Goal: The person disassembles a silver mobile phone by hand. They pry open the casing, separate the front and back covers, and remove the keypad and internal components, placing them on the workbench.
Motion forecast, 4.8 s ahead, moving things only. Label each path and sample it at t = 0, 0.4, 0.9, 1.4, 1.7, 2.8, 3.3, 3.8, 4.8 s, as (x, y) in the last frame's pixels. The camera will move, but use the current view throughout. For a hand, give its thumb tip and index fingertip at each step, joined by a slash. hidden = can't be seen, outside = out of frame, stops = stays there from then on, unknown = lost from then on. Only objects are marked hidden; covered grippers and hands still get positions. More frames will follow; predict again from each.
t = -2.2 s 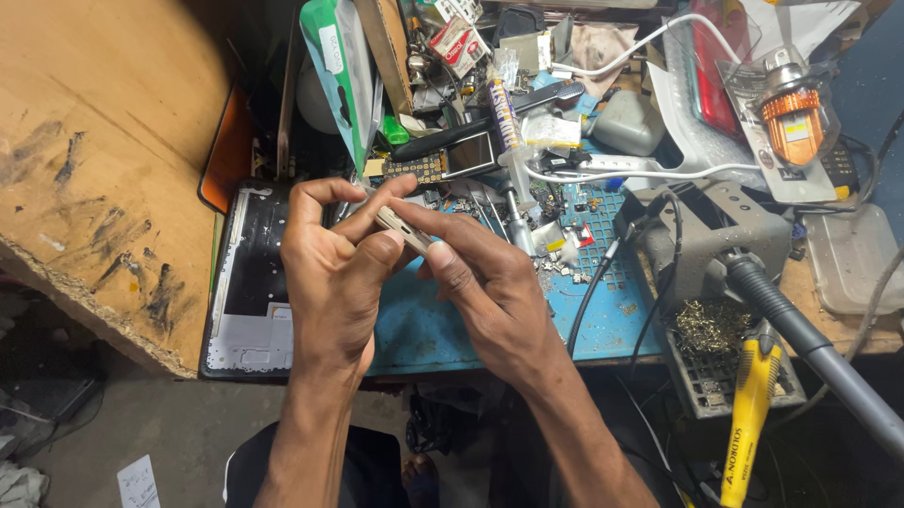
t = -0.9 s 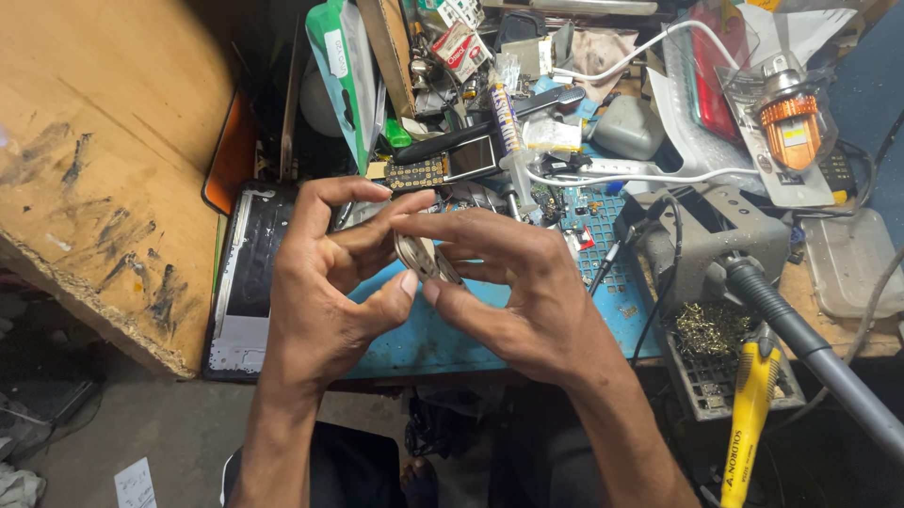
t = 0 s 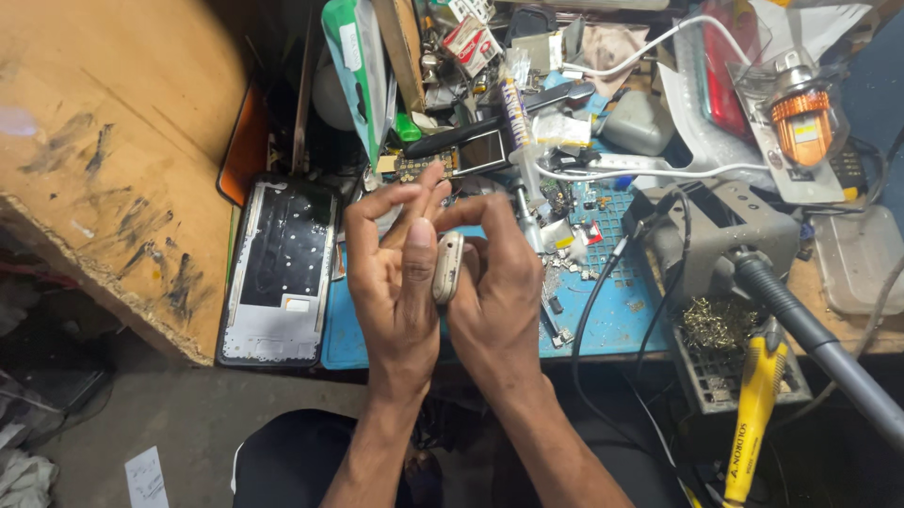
silver keypad mobile phone: (448, 268) (393, 257) (415, 255) (411, 256) (407, 236) (409, 233) (406, 235) (430, 234) (435, 249)
left hand: (417, 226)/(415, 192) (351, 216)/(395, 214) (421, 263)/(412, 201) (409, 273)/(410, 196) (422, 249)/(371, 185) (426, 251)/(367, 195) (430, 246)/(371, 185) (444, 275)/(416, 171) (438, 310)/(435, 182)
right hand: (458, 240)/(447, 221) (409, 279)/(392, 226) (419, 274)/(420, 204) (419, 296)/(413, 202) (402, 293)/(408, 185) (429, 301)/(412, 177) (429, 302)/(411, 181) (442, 253)/(446, 165) (435, 285)/(446, 167)

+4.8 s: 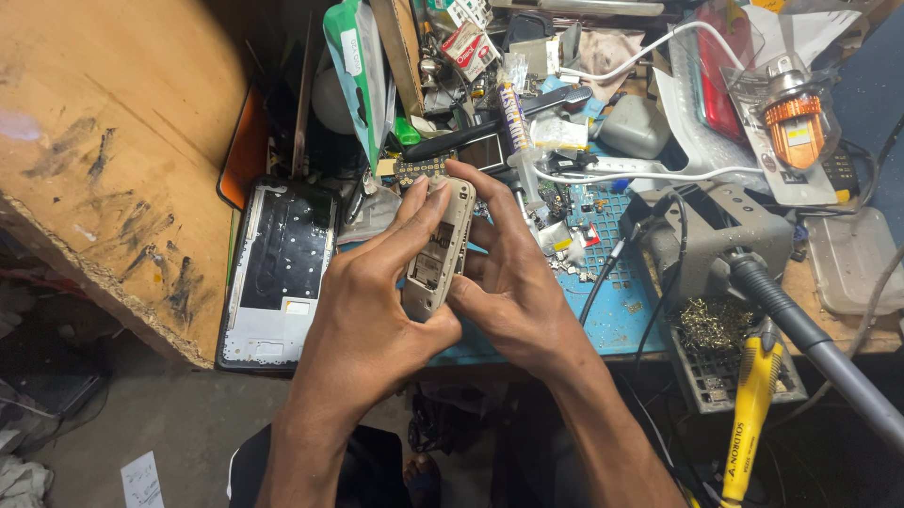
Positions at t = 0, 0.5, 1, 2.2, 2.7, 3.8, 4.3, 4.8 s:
silver keypad mobile phone: (439, 247) (435, 247) (431, 243) (446, 226) (443, 227) (430, 238) (449, 229) (427, 224)
left hand: (442, 307)/(439, 181) (435, 314)/(430, 185) (431, 317)/(423, 184) (464, 268)/(391, 188) (462, 273)/(386, 202) (459, 288)/(397, 241) (464, 289)/(419, 236) (382, 227)/(407, 193)
right hand: (440, 283)/(450, 167) (451, 285)/(450, 166) (432, 302)/(448, 159) (447, 267)/(463, 155) (449, 268)/(458, 167) (457, 289)/(435, 185) (456, 267)/(467, 183) (451, 267)/(472, 183)

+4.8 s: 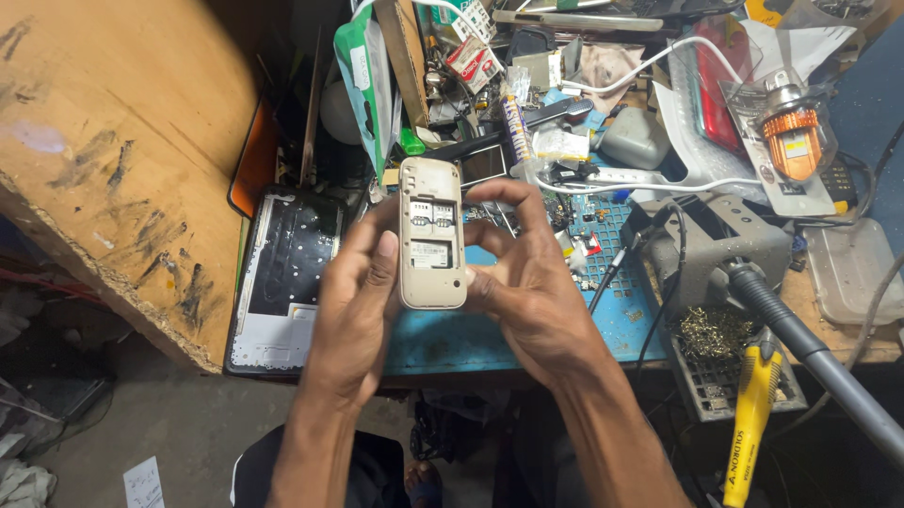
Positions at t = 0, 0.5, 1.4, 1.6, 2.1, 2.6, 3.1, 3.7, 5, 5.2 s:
silver keypad mobile phone: (431, 233) (415, 243) (443, 241) (440, 245) (440, 247) (432, 250) stops
left hand: (387, 236)/(411, 202) (400, 230)/(400, 188) (449, 293)/(422, 197) (445, 302)/(424, 203) (448, 295)/(388, 204) (440, 295)/(394, 180) (438, 299)/(416, 186) (449, 281)/(392, 195) (434, 250)/(366, 210) (441, 253)/(367, 207)
right hand: (455, 276)/(475, 193) (425, 286)/(420, 268) (432, 312)/(447, 288) (431, 312)/(448, 301) (438, 318)/(443, 293) (442, 325)/(444, 289) (443, 322)/(443, 296) (431, 310)/(451, 288) (462, 313)/(420, 212) (459, 304)/(421, 190)

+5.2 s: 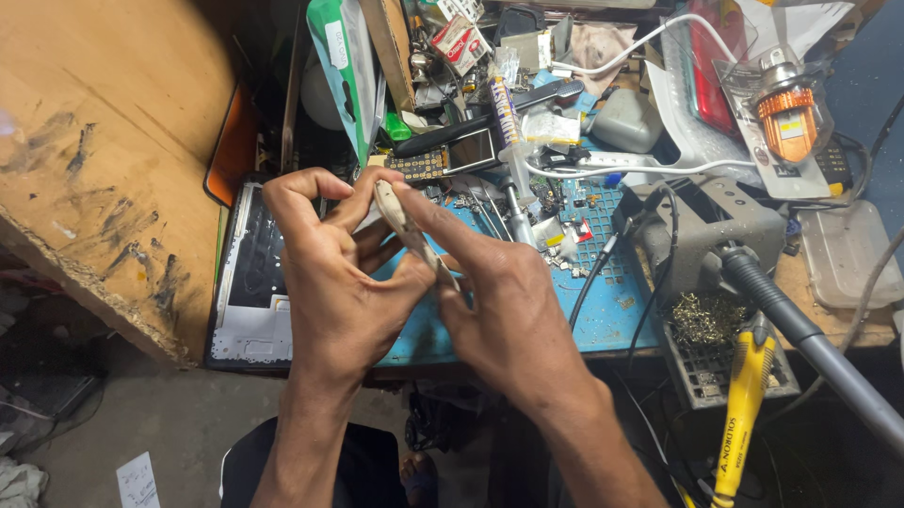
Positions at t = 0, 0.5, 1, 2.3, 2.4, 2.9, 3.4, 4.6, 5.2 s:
silver keypad mobile phone: (411, 234) (435, 249) (431, 251) (450, 253) (449, 251) (453, 250) (453, 247) (442, 239) (451, 230)
left hand: (425, 239)/(346, 192) (408, 234)/(388, 190) (400, 235)/(342, 190) (452, 245)/(365, 187) (455, 246)/(368, 184) (463, 243)/(375, 180) (472, 241)/(383, 183) (463, 234)/(419, 161) (472, 235)/(435, 172)
right hand: (444, 292)/(399, 173) (466, 289)/(410, 183) (467, 298)/(398, 185) (470, 300)/(418, 190) (470, 300)/(422, 191) (472, 293)/(429, 193) (466, 291)/(434, 187) (433, 282)/(452, 189) (435, 270)/(457, 198)

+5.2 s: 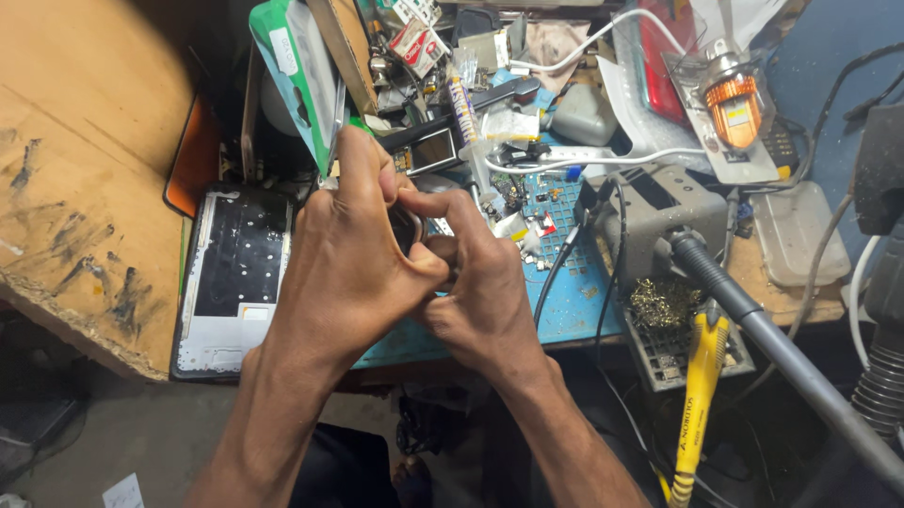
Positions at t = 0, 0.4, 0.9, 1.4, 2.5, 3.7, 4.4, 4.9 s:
silver keypad mobile phone: (404, 233) (390, 239) (390, 246) (392, 251) (395, 261) (401, 252) (404, 273) (405, 277)
left hand: (426, 237)/(380, 177) (408, 234)/(366, 169) (401, 283)/(386, 186) (401, 287)/(373, 196) (401, 299)/(366, 219) (413, 271)/(317, 196) (425, 299)/(371, 230) (427, 300)/(400, 250)
right hand: (392, 274)/(409, 202) (392, 269)/(402, 188) (404, 267)/(410, 184) (393, 284)/(401, 197) (408, 271)/(409, 206) (405, 259)/(398, 188) (393, 295)/(389, 209) (395, 303)/(391, 225)

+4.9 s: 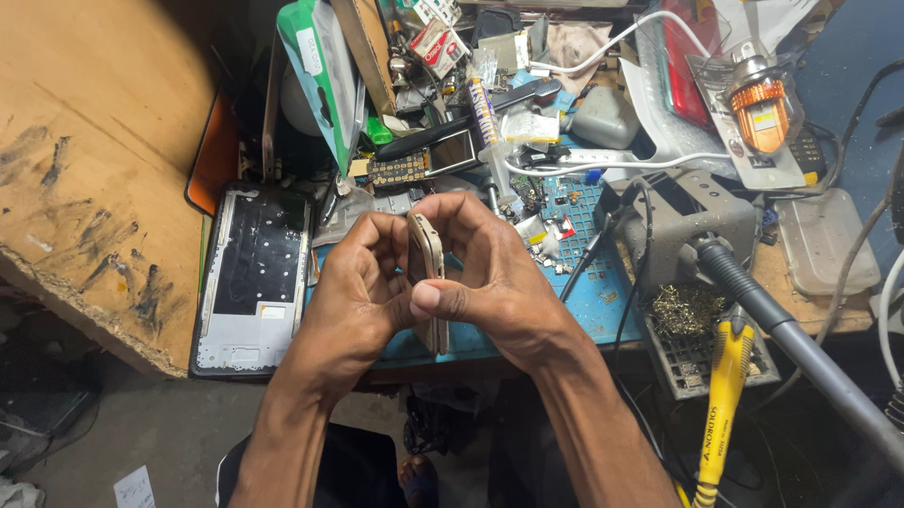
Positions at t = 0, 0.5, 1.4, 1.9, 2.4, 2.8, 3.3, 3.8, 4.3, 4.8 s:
silver keypad mobile phone: (428, 275) (410, 257) (432, 257) (410, 263) (414, 255) (420, 255) (417, 253) (419, 246) (413, 245) (409, 248)
left hand: (450, 299)/(421, 248) (444, 272)/(402, 245) (443, 296)/(401, 191) (424, 292)/(397, 194) (428, 282)/(380, 197) (452, 290)/(396, 202) (423, 296)/(397, 201) (422, 286)/(394, 202) (425, 274)/(390, 201) (429, 279)/(392, 199)
right hand: (421, 302)/(414, 223) (413, 269)/(409, 227) (441, 219)/(417, 170) (411, 278)/(400, 193) (427, 274)/(406, 189) (423, 257)/(415, 186) (416, 241)/(420, 185) (418, 260)/(420, 186) (423, 253)/(413, 181) (420, 257)/(407, 183)

